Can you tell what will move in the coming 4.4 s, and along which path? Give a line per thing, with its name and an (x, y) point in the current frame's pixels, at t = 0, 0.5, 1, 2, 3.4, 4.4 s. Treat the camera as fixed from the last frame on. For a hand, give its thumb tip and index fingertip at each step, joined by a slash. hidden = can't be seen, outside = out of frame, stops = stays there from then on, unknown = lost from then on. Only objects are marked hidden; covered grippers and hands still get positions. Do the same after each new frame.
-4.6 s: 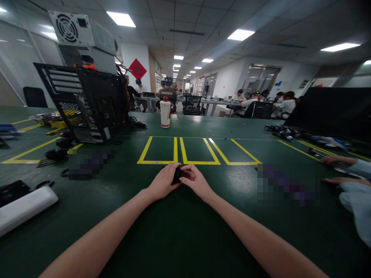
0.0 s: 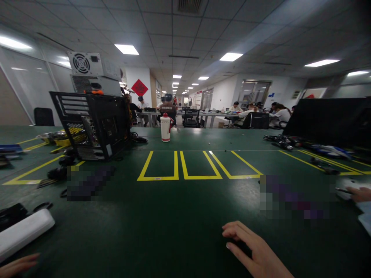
black computer mouse: hidden hidden (107, 243) (176, 178) (174, 182) (174, 183)
right hand: (230, 242)/(224, 240) (226, 248)/(220, 244) (203, 230)/(198, 233) (181, 179)/(180, 176) (181, 186)/(180, 177) (182, 183)/(180, 177)

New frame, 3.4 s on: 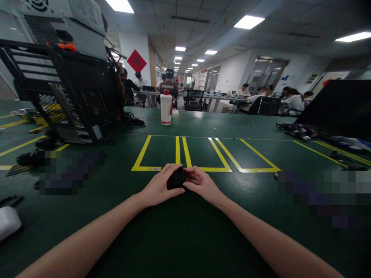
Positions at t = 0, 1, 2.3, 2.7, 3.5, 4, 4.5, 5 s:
right hand: (186, 184)/(184, 172) (187, 180)/(184, 172) stops

